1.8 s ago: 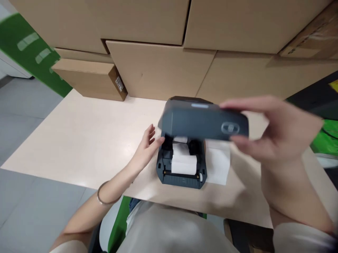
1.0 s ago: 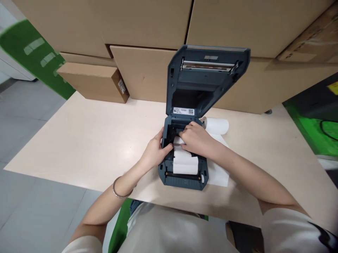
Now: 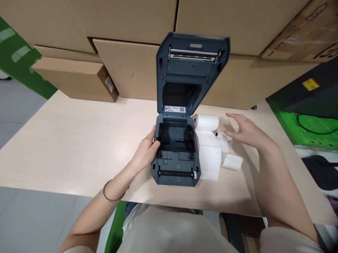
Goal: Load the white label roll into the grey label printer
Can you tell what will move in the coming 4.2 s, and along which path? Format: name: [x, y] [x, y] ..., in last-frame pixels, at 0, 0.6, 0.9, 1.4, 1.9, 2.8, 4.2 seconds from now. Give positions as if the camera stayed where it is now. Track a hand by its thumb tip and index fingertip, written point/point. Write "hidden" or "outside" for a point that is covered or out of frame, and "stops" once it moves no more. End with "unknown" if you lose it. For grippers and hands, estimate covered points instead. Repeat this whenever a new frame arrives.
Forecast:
grey label printer's hinged lid: [189, 72] [189, 72] [189, 72] [189, 72] [189, 72] [185, 141] [179, 147]
wide white label roll: [206, 123] [215, 125] [179, 133] [175, 135] [176, 135] hidden hidden
left hand: [158, 141]/[158, 123] [158, 142]/[159, 123] [159, 142]/[160, 123] [159, 142]/[160, 124] [160, 141]/[160, 123] [139, 121]/[145, 121] [179, 156]/[152, 122]
right hand: [220, 131]/[221, 116] [213, 137]/[207, 116] [181, 144]/[176, 126] [173, 148]/[170, 130] [161, 193]/[163, 163] [199, 131]/[202, 122] [183, 179]/[176, 160]

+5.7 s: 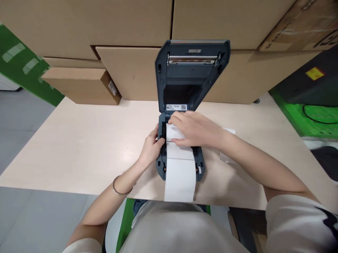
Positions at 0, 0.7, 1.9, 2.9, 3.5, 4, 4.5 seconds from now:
grey label printer's hinged lid: [189, 74] [189, 74] [189, 74] [189, 74] [189, 74] [195, 86] [182, 143]
wide white label roll: [178, 132] [212, 123] [209, 124] stops
small narrow white paper roll: [229, 131] hidden [228, 139] [178, 135] stops
left hand: [165, 141]/[164, 122] [164, 141]/[165, 122] [164, 140]/[165, 121] [166, 140]/[163, 122] [187, 184]/[173, 139] [178, 181]/[170, 169] [177, 186]/[145, 144]
right hand: [173, 135]/[173, 127] [210, 135]/[207, 113] [224, 146]/[218, 144] [190, 172]/[178, 160] [222, 133]/[204, 128] [220, 74]/[194, 84] [189, 151]/[194, 130]

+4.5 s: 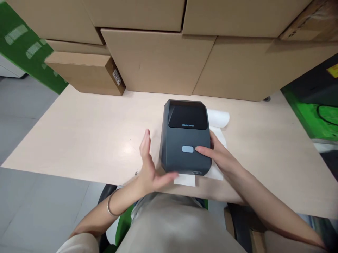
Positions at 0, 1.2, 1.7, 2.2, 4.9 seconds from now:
grey label printer's hinged lid: [186, 137] [186, 136] [205, 99] [200, 59] [200, 59]
left hand: [178, 178]/[149, 135] [154, 134]/[164, 127] [173, 130]/[166, 118] [170, 135]/[168, 115] [167, 133]/[168, 114]
right hand: [193, 144]/[198, 124] [189, 176]/[185, 151] [225, 112]/[227, 92] [218, 30]/[215, 41] [217, 128]/[212, 115]

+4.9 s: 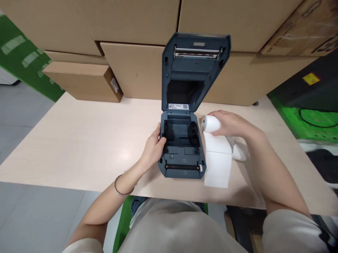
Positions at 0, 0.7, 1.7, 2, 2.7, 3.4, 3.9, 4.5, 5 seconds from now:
grey label printer's hinged lid: [192, 70] [192, 70] [192, 70] [191, 70] [184, 140] [183, 136] [184, 133] [182, 134] [198, 76]
wide white label roll: [213, 124] [180, 130] [209, 118] stops
right hand: [212, 132]/[206, 119] [183, 139]/[174, 126] [175, 173]/[169, 152] [233, 57]/[208, 58] [193, 143]/[190, 128] [192, 142]/[188, 132] [186, 158]/[183, 148] [182, 167]/[182, 149] [209, 67]/[209, 58]

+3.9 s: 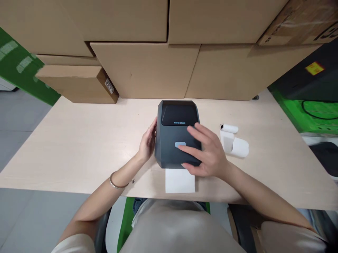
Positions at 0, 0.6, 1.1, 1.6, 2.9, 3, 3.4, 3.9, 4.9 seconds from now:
grey label printer's hinged lid: [179, 134] [178, 134] [190, 74] [185, 61] stops
small narrow white paper roll: [229, 129] [229, 129] [229, 129] [229, 129] [229, 129] [229, 128] [227, 120] [171, 129] [175, 128]
left hand: [148, 126]/[160, 118] [149, 127]/[160, 119] [164, 131]/[159, 119] [161, 132]/[160, 117] [162, 132]/[161, 118] [161, 132]/[161, 118] [161, 132]/[161, 118] [161, 133]/[161, 119] [168, 135]/[161, 117]
right hand: [183, 159]/[178, 148] [179, 167]/[177, 149] [199, 63]/[199, 54] [173, 89]/[173, 88] [213, 123]/[214, 105] unknown

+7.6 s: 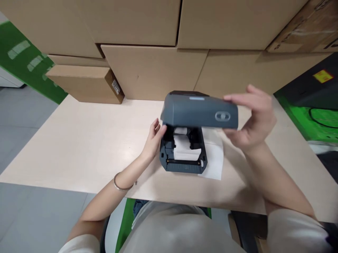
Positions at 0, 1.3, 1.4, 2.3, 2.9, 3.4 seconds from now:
grey label printer's hinged lid: [196, 110] [195, 66] stops
wide white label roll: [211, 120] [211, 120] [211, 120] [190, 124] [180, 126] [182, 128]
small narrow white paper roll: [181, 131] [210, 126] [236, 127] [231, 129] [227, 131] [227, 131]
left hand: [165, 127]/[159, 118] [165, 133]/[170, 121] stops
right hand: [220, 133]/[230, 99] [208, 131]/[207, 124] [229, 131]/[232, 126] unknown

